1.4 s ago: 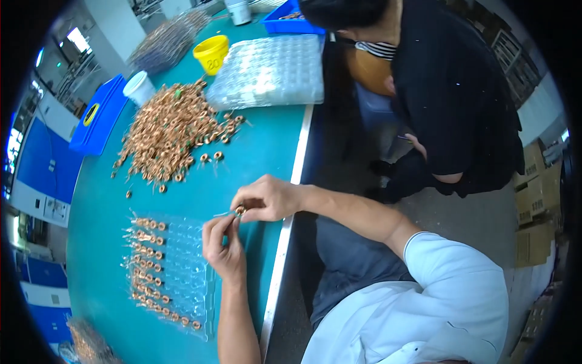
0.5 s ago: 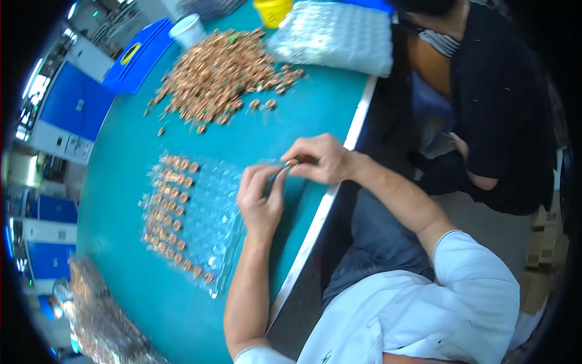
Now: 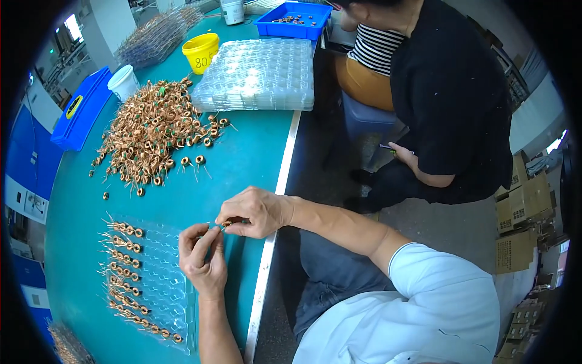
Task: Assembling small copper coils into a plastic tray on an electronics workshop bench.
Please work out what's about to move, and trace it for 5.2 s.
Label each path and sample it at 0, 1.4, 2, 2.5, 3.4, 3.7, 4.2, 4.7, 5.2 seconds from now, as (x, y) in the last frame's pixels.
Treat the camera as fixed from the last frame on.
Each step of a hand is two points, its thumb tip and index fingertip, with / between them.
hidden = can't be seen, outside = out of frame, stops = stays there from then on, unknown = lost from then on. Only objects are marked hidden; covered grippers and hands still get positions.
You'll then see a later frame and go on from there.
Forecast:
small copper coil with wire leads: (226, 223) (207, 231) (222, 234) (218, 217) (214, 226) (194, 226) (166, 226) (143, 226) (149, 231)
left hand: (221, 234)/(217, 228) (203, 232)/(205, 223) (228, 239)/(226, 233) (217, 225)/(217, 218) (202, 228)/(198, 217) (210, 233)/(209, 227) (205, 222)/(208, 221) (239, 233)/(237, 231) (229, 235)/(228, 233)
right hand: (230, 230)/(224, 224) (218, 234)/(211, 224) (214, 225)/(219, 224) (220, 203)/(217, 201) (211, 221)/(215, 218) (223, 236)/(225, 232) (223, 221)/(221, 218) (142, 235)/(144, 230) (194, 153)/(188, 153)

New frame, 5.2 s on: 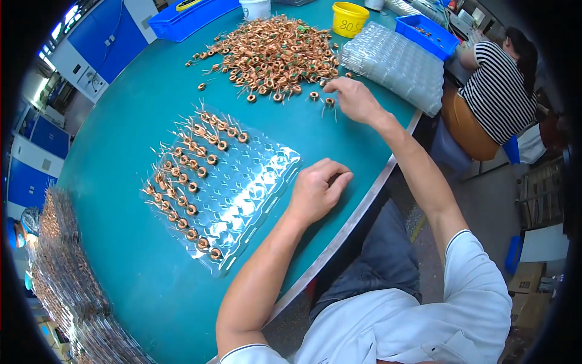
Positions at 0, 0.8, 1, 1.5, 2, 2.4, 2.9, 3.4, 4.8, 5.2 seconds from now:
small copper coil with wire leads: (329, 102) (336, 150) (334, 152) (332, 152) (334, 154) (339, 143) (348, 160) (357, 157) (344, 166) (345, 158)
left hand: (348, 177)/(346, 175) (324, 152)/(322, 149) (321, 151)/(328, 155) (315, 151)/(323, 156) (320, 150)/(319, 150) (322, 152)/(317, 142) (331, 164)/(330, 160) (336, 161)/(335, 157) (337, 166)/(335, 156) (344, 165)/(340, 158)
right hand: (335, 93)/(327, 90) (339, 152)/(333, 146) (337, 154)/(332, 147) (333, 154)/(331, 147) (335, 158)/(334, 151) (340, 147)/(338, 144) (350, 153)/(343, 157) (359, 147)/(349, 146) (340, 174)/(344, 158) (347, 150)/(340, 140)

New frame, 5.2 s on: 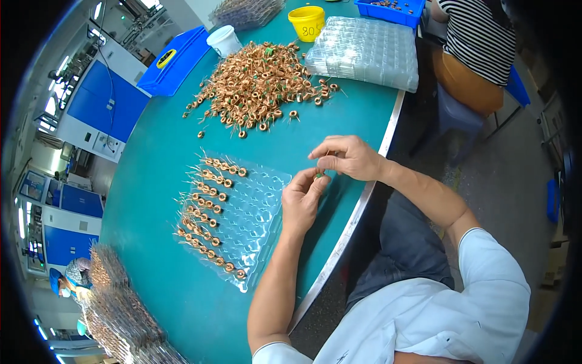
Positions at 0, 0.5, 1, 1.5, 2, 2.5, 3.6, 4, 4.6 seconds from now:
small copper coil with wire leads: (319, 173) (320, 177) (296, 169) (225, 183) (237, 187) stops
small copper coil with wire leads: (294, 114) (294, 114) (294, 114) (294, 114) (295, 130) (297, 149) (315, 168) (319, 155) (335, 161)
left hand: (325, 177)/(323, 171) (326, 181)/(324, 177) (305, 169)/(305, 161) (318, 170)/(319, 164) (321, 158)/(325, 154) (293, 168)/(291, 158) (306, 170)/(296, 160) (305, 169)/(304, 163) (322, 167)/(316, 162)
right hand: (320, 165)/(314, 156) (321, 162)/(322, 163) (301, 166)/(303, 167) (230, 185)/(234, 181) (316, 89)/(307, 85) (295, 142)/(285, 143) (316, 174)/(309, 167) (317, 163)/(314, 155) (330, 146)/(317, 151)

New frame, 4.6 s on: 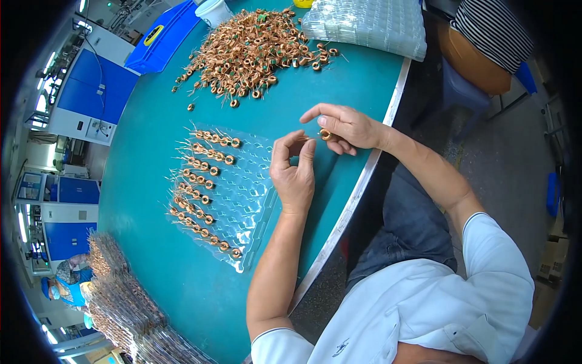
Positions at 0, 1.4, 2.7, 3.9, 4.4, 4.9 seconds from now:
small copper coil with wire leads: (326, 135) (293, 156) (289, 147) (215, 187) stops
small copper coil with wire leads: hidden hidden hidden hidden (282, 79) (283, 98)
left hand: (311, 141)/(304, 136) (297, 156)/(294, 148) (290, 150)/(289, 145) (307, 157)/(307, 151) (303, 159)/(303, 153) (292, 159)/(279, 147)
right hand: (319, 118)/(306, 124) (314, 164)/(303, 149) (291, 144)/(287, 142) (262, 90)/(258, 85) (282, 80)/(278, 79) (303, 128)/(298, 120)

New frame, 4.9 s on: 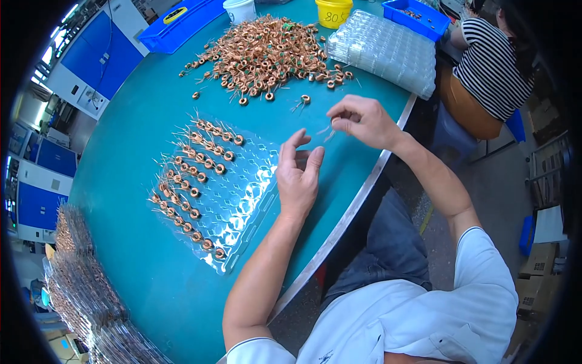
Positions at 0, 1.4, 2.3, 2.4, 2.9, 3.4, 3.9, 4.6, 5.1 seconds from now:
small copper coil with wire leads: (335, 122) (343, 154) (347, 151) (345, 145) (349, 152) (354, 148) (338, 154) (335, 156) (318, 153)
left hand: (321, 148)/(310, 135) (332, 163)/(331, 154) (330, 159)/(330, 156) (329, 154)/(327, 143) (340, 159)/(339, 152) (330, 151)/(324, 151) (341, 158)/(336, 149) (339, 162)/(335, 159) (328, 154)/(318, 148)
right hand: (336, 123)/(332, 115) (342, 153)/(337, 149) (347, 148)/(342, 147) (349, 142)/(343, 141) (345, 164)/(344, 150) (349, 156)/(353, 144) (348, 151)/(345, 140) (333, 148)/(334, 145) (332, 149)/(327, 141)

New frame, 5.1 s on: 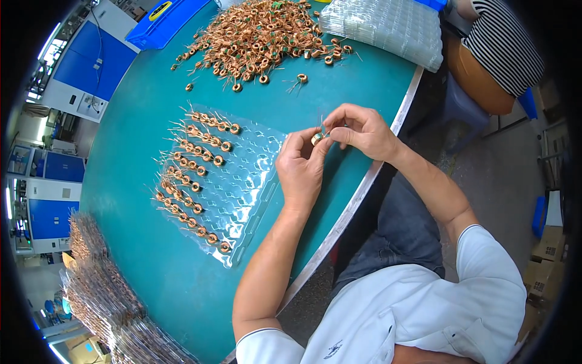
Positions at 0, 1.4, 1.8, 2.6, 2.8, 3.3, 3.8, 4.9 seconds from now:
small copper coil with wire leads: (317, 138) (319, 136) (325, 129) (324, 139) (323, 135) (329, 135) (327, 134) (320, 137)
left hand: (328, 138)/(317, 133) (327, 142)/(323, 127) (328, 136)/(323, 117) (307, 132)/(312, 133) (305, 130)/(309, 131) (320, 131)/(316, 122) (315, 127)/(313, 124) (330, 143)/(320, 129)
right hand: (332, 133)/(326, 124) (330, 133)/(330, 131) (331, 131)/(325, 122) (328, 141)/(327, 134) (326, 142)/(325, 130) (329, 143)/(330, 133) (331, 140)/(328, 129) (325, 120)/(331, 120)

